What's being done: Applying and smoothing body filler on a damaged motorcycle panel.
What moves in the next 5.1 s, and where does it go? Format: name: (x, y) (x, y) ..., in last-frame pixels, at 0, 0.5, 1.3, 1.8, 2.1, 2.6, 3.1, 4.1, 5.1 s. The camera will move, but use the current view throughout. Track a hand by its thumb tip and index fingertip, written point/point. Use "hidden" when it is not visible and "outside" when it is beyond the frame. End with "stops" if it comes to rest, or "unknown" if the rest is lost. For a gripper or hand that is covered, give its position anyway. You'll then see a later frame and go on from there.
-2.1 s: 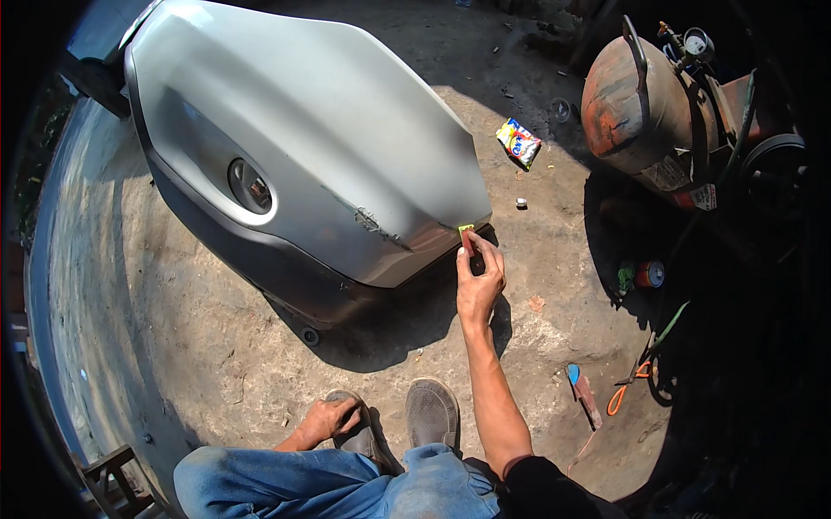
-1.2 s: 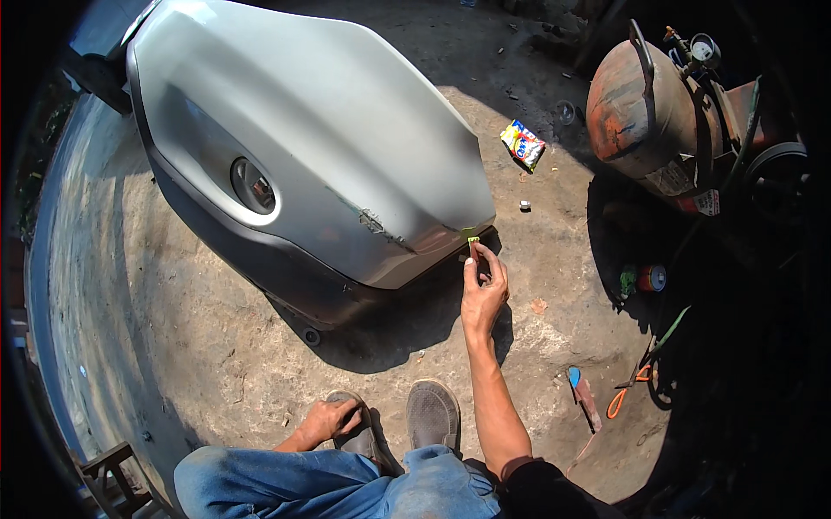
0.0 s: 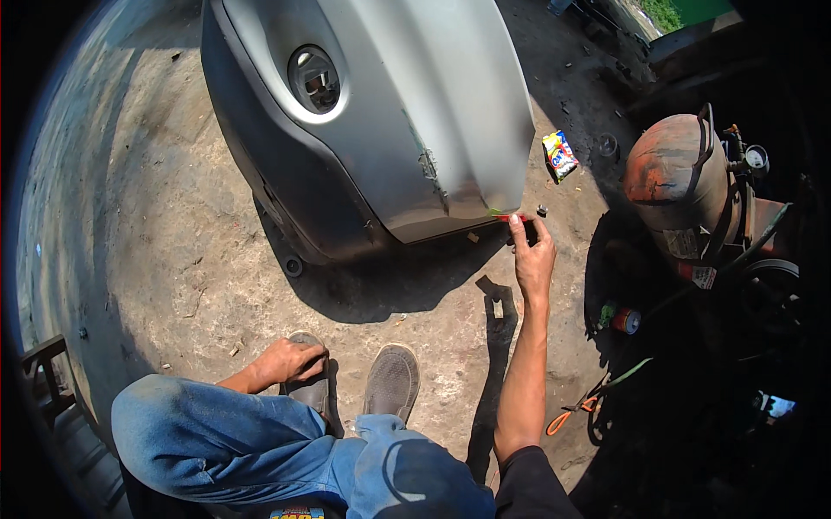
small red filler spreader: (512, 218) (503, 208) (526, 200) (495, 251) (495, 243) (477, 228) (477, 217) (477, 218) (480, 230)
left hand: (321, 364)/(319, 353) (320, 364)/(318, 353) (319, 365)/(316, 354) (308, 361)/(307, 351) stops
right hand: (514, 215)/(514, 219) (507, 204)/(510, 207) (537, 196)/(528, 202) (506, 251)/(501, 249) (508, 256)/(489, 241) (467, 234)/(484, 228) (461, 227)/(487, 224) (465, 229)/(486, 221) (472, 235)/(487, 228)

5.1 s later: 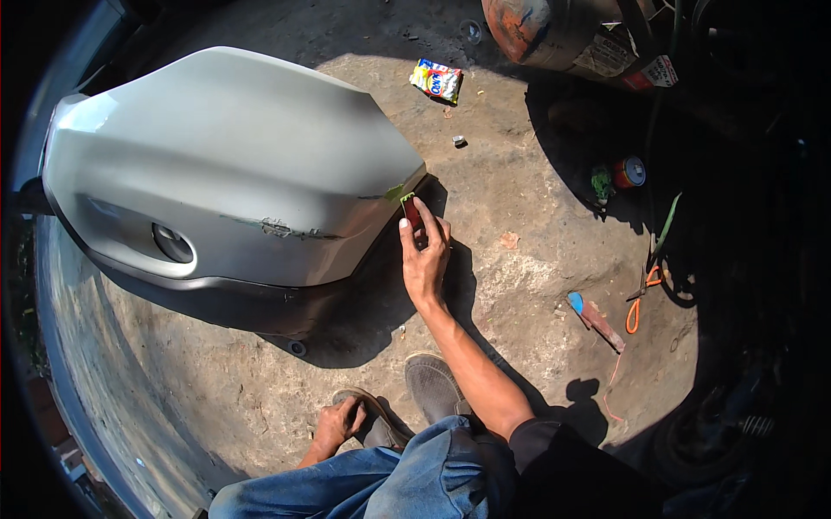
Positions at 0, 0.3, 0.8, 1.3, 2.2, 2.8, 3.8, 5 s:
small red filler spreader: (410, 210) (418, 205) (418, 202) (412, 206) (439, 196) (420, 187) (397, 199) (415, 190)
right hand: (404, 221)/(417, 202) (424, 203)/(419, 200) (422, 192)/(414, 209) (416, 196)/(411, 212) (453, 186)/(439, 199) (424, 192)/(427, 179) (406, 205)/(407, 189) (421, 197)/(423, 184)

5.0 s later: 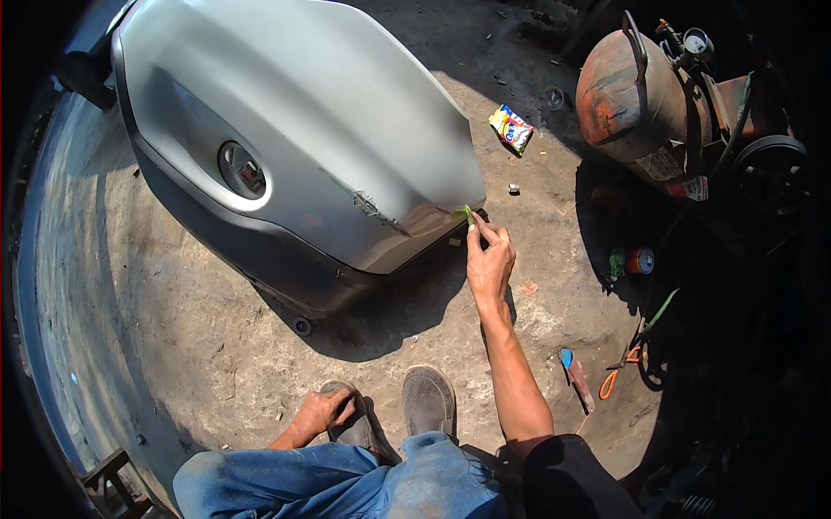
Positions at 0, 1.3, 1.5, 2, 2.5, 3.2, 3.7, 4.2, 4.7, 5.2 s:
small red filler spreader: (470, 218) (492, 227) (496, 246) (486, 242) (457, 242) (467, 239) (459, 227) (455, 227) (456, 225) (453, 237)
right hand: (474, 226)/(477, 215) (502, 235)/(487, 231) (514, 253)/(495, 249) (509, 252)/(484, 243) (463, 254)/(461, 236) (457, 248)/(464, 236) (448, 241)/(469, 223) (444, 242)/(462, 225) (446, 241)/(464, 224) (444, 250)/(461, 235)

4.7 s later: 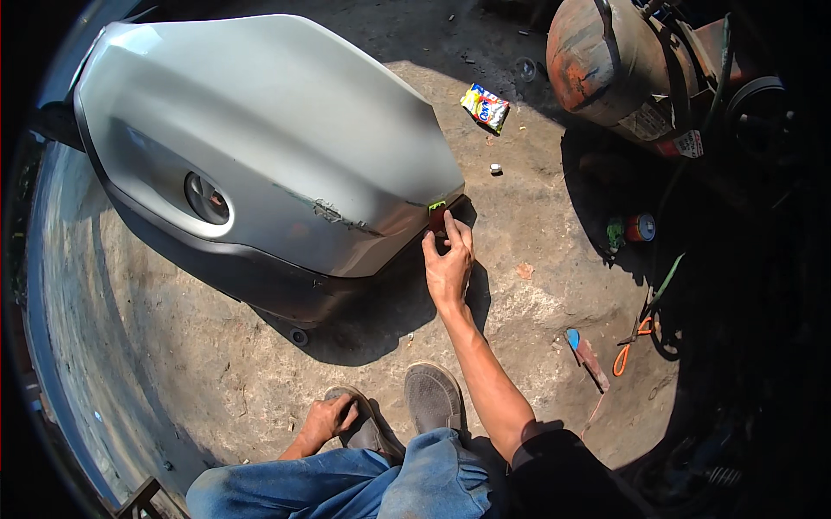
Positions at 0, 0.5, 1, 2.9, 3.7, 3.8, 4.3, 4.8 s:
small red filler spreader: (438, 215) (437, 228) (438, 219) (455, 229) (444, 217) (444, 216) (460, 218) (447, 214)
right hand: (429, 233)/(447, 213) (429, 242)/(446, 224) (428, 236)/(446, 217) (463, 233)/(462, 227) (446, 222)/(449, 221) (446, 223)/(448, 222) (462, 223)/(459, 222) (447, 219)/(449, 219)

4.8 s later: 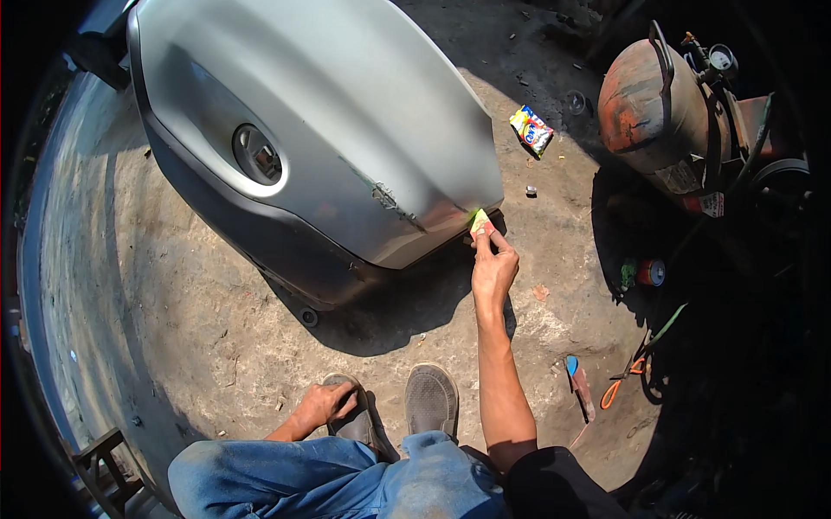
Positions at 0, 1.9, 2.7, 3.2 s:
small red filler spreader: (480, 224) (473, 220) (481, 244) (476, 224)
right hand: (480, 229)/(480, 230) (480, 227)/(482, 216) (489, 246)/(484, 236) (479, 234)/(482, 221)

